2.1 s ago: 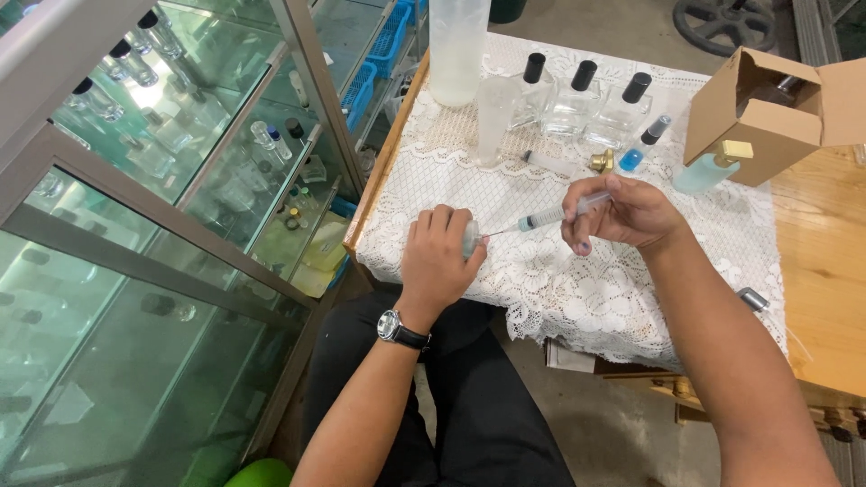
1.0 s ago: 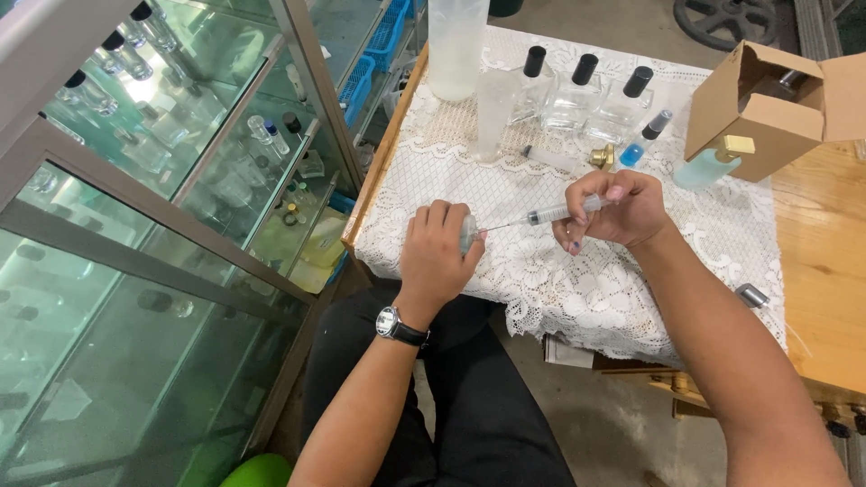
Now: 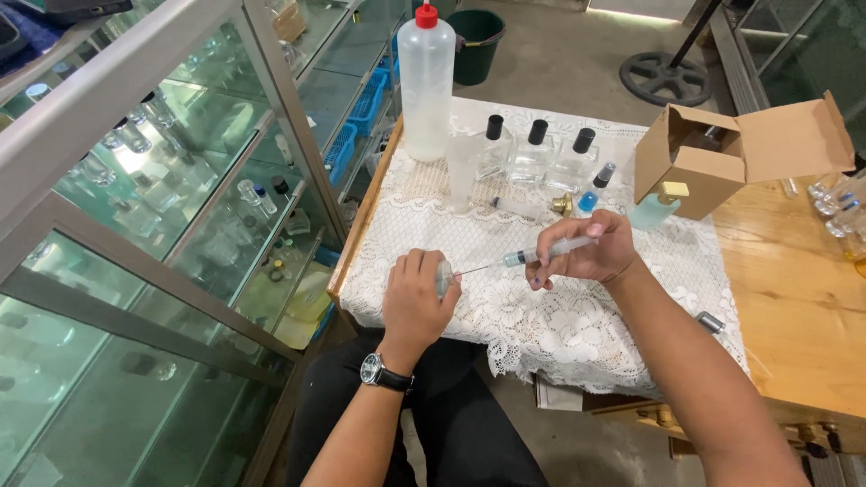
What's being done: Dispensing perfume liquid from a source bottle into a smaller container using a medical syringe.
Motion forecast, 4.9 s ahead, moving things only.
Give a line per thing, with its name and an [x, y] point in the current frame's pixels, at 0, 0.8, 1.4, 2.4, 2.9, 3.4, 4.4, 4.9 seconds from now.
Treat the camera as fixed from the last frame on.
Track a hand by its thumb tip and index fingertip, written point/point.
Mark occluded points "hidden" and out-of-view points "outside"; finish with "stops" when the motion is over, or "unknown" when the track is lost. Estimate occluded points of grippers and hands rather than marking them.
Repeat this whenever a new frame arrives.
clear syringe with long needle: [544, 252] [545, 244] [537, 267] [519, 224] [534, 226] [523, 235] stops
right hand: [604, 232]/[548, 260] [597, 208]/[566, 249] [578, 251]/[577, 280] [548, 201]/[524, 206] [577, 176]/[537, 215] [556, 214]/[522, 221] [576, 221]/[511, 229] [554, 207]/[523, 222]

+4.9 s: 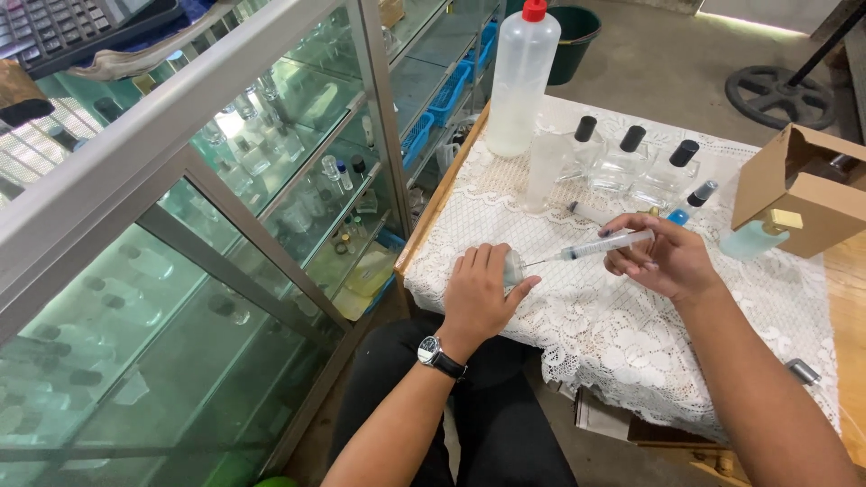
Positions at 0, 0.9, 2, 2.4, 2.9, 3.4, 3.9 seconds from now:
right hand: [642, 220]/[604, 232] [617, 216]/[620, 216] [679, 195]/[657, 204] [677, 195]/[654, 204] [685, 195]/[661, 201] [704, 198]/[672, 204] [682, 195]/[645, 209]

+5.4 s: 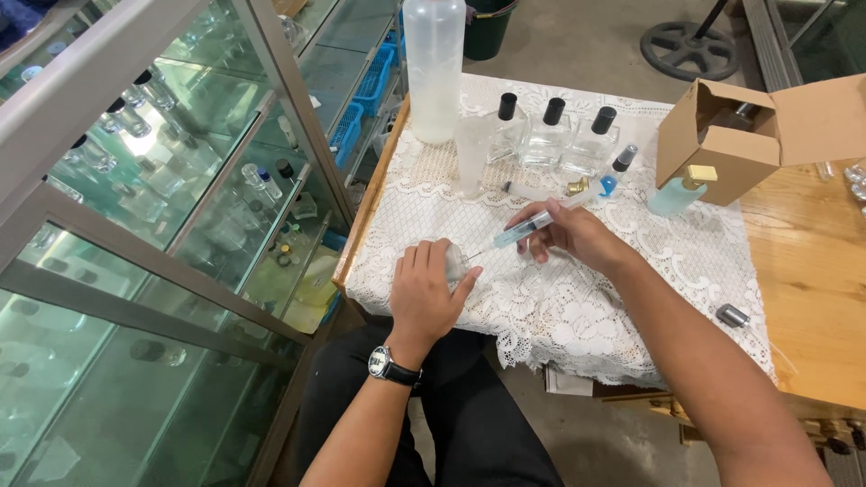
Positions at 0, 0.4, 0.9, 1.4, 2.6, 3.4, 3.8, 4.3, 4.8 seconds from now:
clear syringe with long needle: [533, 223] [552, 207] [553, 201] [553, 211] [572, 199] [572, 198] [572, 197] [570, 197] [559, 204]
right hand: [550, 197]/[511, 227] [552, 189]/[531, 207] [583, 176]/[546, 184] [631, 154]/[551, 195] [647, 148]/[579, 177] [632, 151]/[579, 175] [624, 154]/[578, 175] [618, 158]/[576, 174] [601, 168]/[568, 178]

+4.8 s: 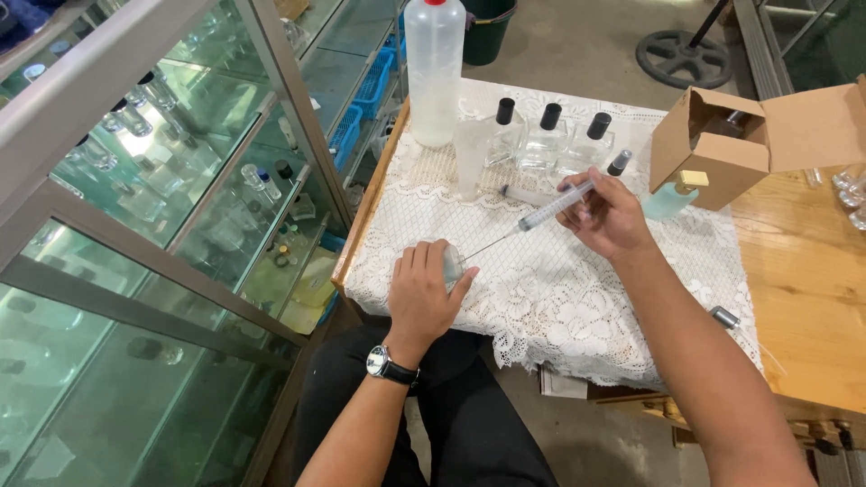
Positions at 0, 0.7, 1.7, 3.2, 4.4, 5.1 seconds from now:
clear syringe with long needle: [555, 207] [551, 207] [550, 220] [535, 229] [544, 244] [554, 236]
right hand: [596, 172]/[564, 182] [588, 181]/[558, 186] [596, 194]/[551, 206] [568, 213]/[544, 218] [586, 238]/[537, 234] [612, 227]/[539, 226]

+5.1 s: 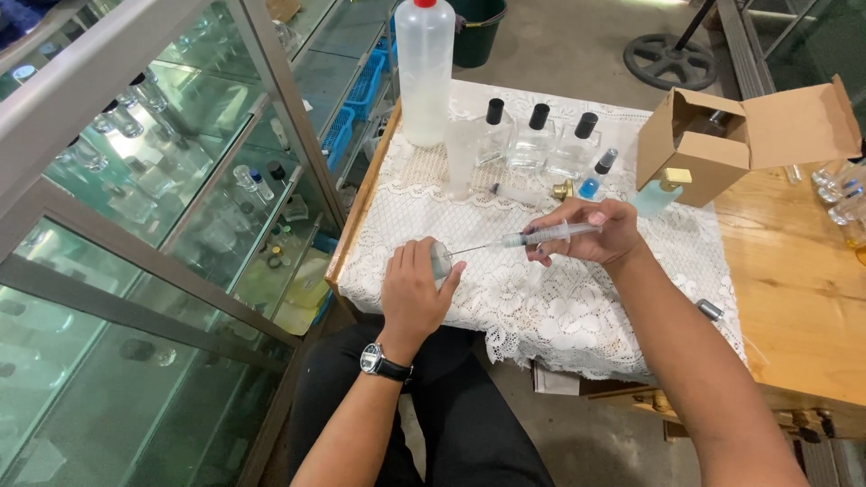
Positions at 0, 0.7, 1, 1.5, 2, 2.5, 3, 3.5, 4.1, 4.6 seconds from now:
clear syringe with long needle: [544, 234] [532, 224] [524, 227] [569, 179] [578, 140] [564, 154] [561, 153] [552, 155] [553, 150] [576, 175]
small rounded glass bottle of light blue perfume: [440, 260] [444, 261] [445, 260] [440, 261] [425, 253] [419, 250] [424, 248] [434, 232] stops
left hand: [468, 264]/[436, 246] [472, 266]/[439, 248] [472, 265]/[440, 246] [466, 265]/[436, 246] [450, 261]/[422, 236] [440, 257]/[405, 235] [428, 261]/[408, 227] [441, 248]/[426, 223] [423, 239]/[416, 266] [411, 257]/[407, 251]
right hand: [600, 224]/[529, 224] [573, 187]/[537, 208] [559, 199]/[531, 212] [611, 158]/[579, 164] [610, 164]/[594, 134] [589, 169]/[569, 143] [585, 172]/[562, 146] [583, 173]/[558, 146] [576, 180]/[555, 151] [588, 206]/[574, 173]

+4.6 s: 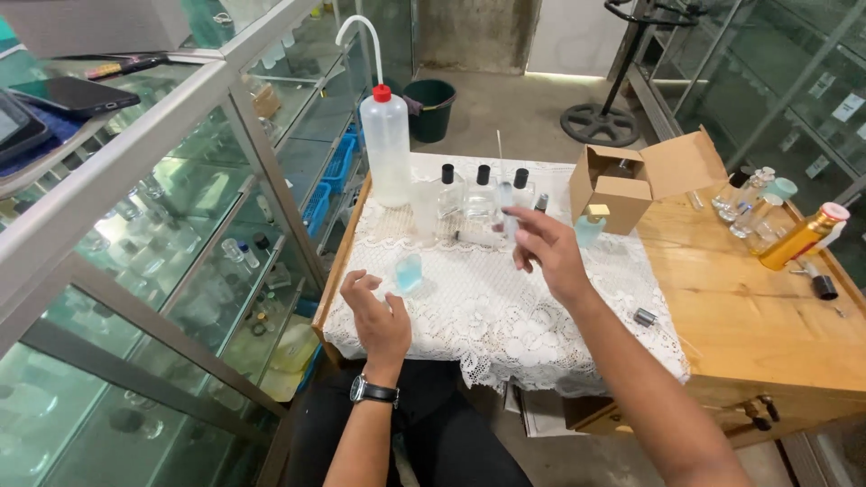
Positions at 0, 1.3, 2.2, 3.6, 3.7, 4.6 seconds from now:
clear syringe with long needle: [507, 210] [554, 431] [540, 448] [523, 371] [511, 342] [491, 351]
left hand: [384, 292]/[380, 286] [560, 369]/[567, 394] [550, 387]/[559, 408] [528, 311]/[533, 336] [509, 297]/[522, 318] [485, 311]/[496, 329]
right hand: [520, 232]/[506, 209] [540, 466]/outside outside [525, 412]/[507, 424] [481, 418]/[478, 426] [514, 410]/[512, 398]

